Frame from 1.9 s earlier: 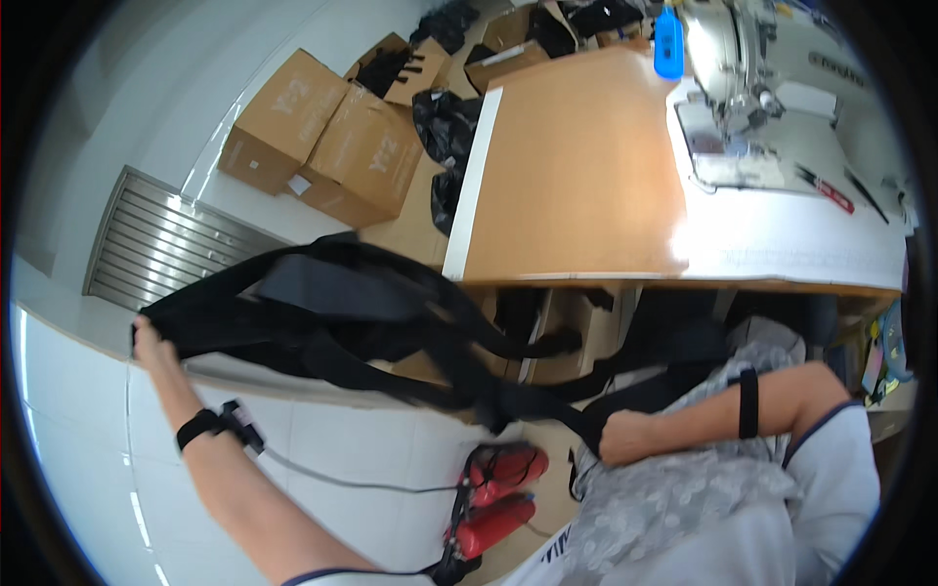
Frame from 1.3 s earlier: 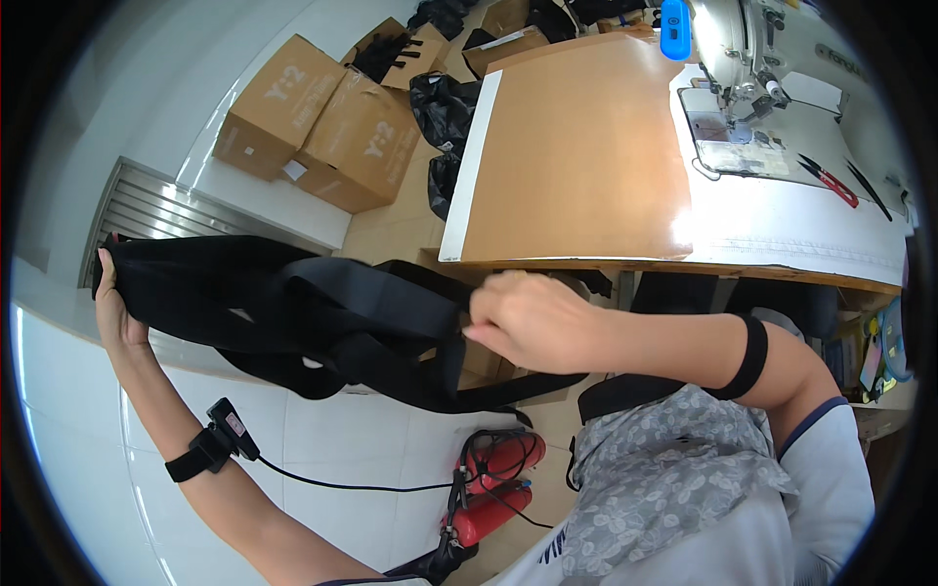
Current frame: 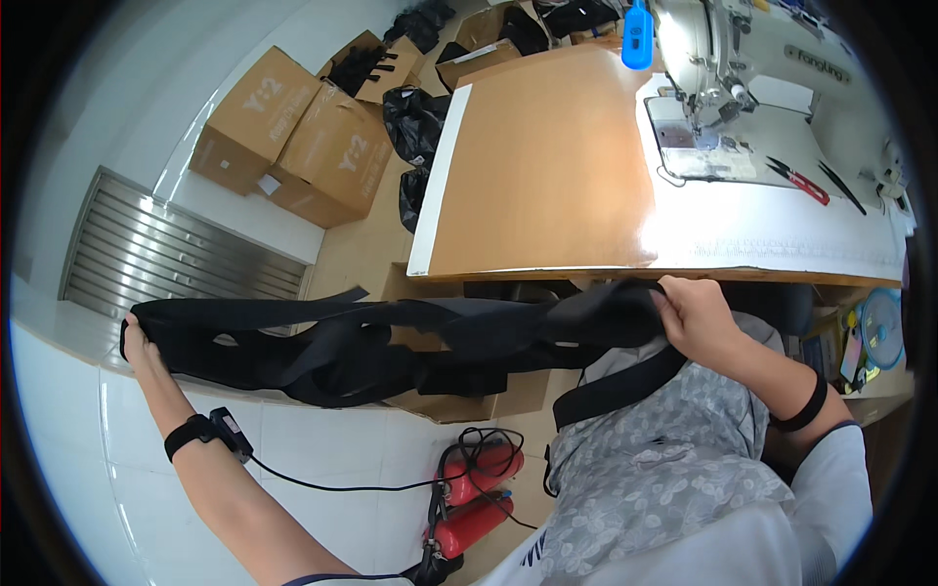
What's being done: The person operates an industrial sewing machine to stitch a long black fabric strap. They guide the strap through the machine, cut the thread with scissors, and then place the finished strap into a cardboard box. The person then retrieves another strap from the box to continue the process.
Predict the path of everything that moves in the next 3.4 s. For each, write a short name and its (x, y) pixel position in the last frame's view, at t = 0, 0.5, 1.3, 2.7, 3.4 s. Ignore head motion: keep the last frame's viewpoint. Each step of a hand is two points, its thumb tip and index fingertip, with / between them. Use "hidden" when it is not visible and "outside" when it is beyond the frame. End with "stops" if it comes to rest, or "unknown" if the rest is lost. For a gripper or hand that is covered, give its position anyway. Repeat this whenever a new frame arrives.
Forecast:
bundle of black fabric straps: (374, 344) (338, 310) (294, 354) (390, 320) (385, 295)
single black fabric strap: hidden hidden hidden (705, 356) (688, 364)
left hand: (132, 310)/(151, 312) (92, 249)/(106, 246) (32, 263)/(41, 239) (147, 302)/(157, 294) (131, 261)/(142, 251)
right hand: (653, 282)/(670, 291) (614, 293)/(611, 286) (449, 382)/(450, 365) (822, 302)/(808, 314) (757, 350)/(767, 363)

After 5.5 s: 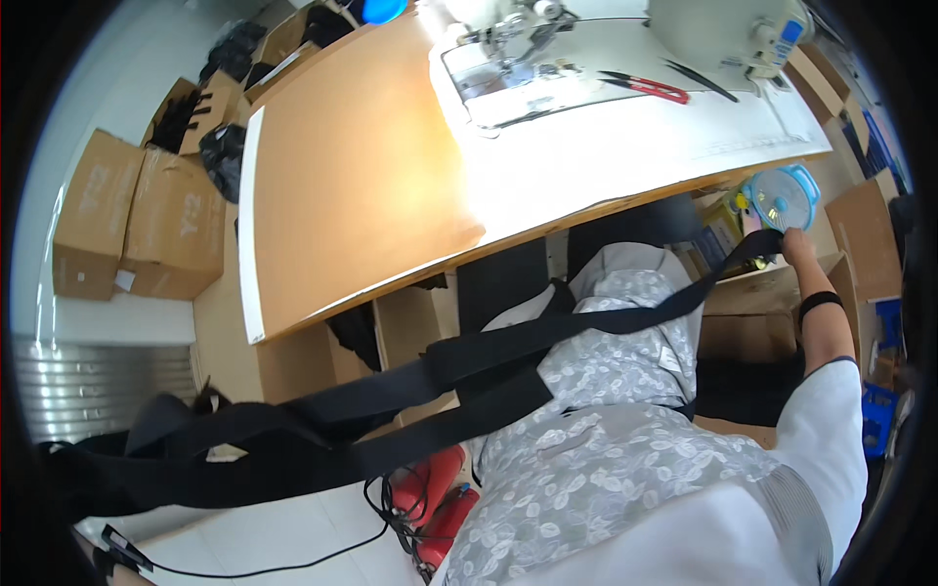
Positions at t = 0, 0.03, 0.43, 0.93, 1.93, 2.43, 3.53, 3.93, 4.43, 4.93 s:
bundle of black fabric straps: (227, 447) (226, 446) (197, 454) (228, 475) (141, 411) (181, 443) (259, 399) (267, 400) (272, 417) (271, 396)
single black fabric strap: (564, 328) (560, 329) (505, 348) (477, 345) (477, 306) hidden hidden hidden hidden hidden
left hand: (168, 491)/(172, 479) (168, 494)/(171, 482) (172, 521)/(174, 509) (181, 540)/(182, 528) unknown
right hand: (783, 239)/(788, 240) (780, 241)/(785, 240) (652, 265)/(654, 254) (527, 310)/(548, 302) (580, 341)/(559, 295) (287, 465)/(245, 387) (297, 475)/(246, 405) (337, 446)/(287, 364) (379, 456)/(360, 423) (392, 487)/(307, 398)

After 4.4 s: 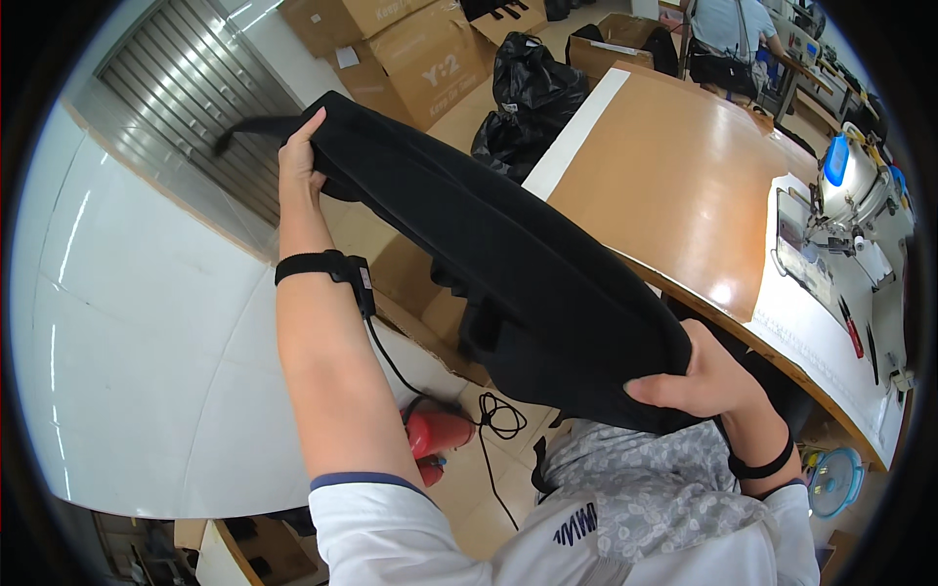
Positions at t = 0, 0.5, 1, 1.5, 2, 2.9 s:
bundle of black fabric straps: (513, 271) (564, 260) (515, 271) (463, 248) (510, 315) (485, 348)
left hand: (323, 111)/(329, 114) (303, 89)/(327, 82) (271, 90)/(277, 84) (261, 100)/(265, 104) (464, 243)/(476, 257) (474, 324)/(456, 305)
right hand: (634, 388)/(618, 352) (707, 412)/(680, 303) (655, 411)/(643, 377) (542, 344)/(539, 332) (487, 305)/(488, 298) (479, 336)/(485, 318)

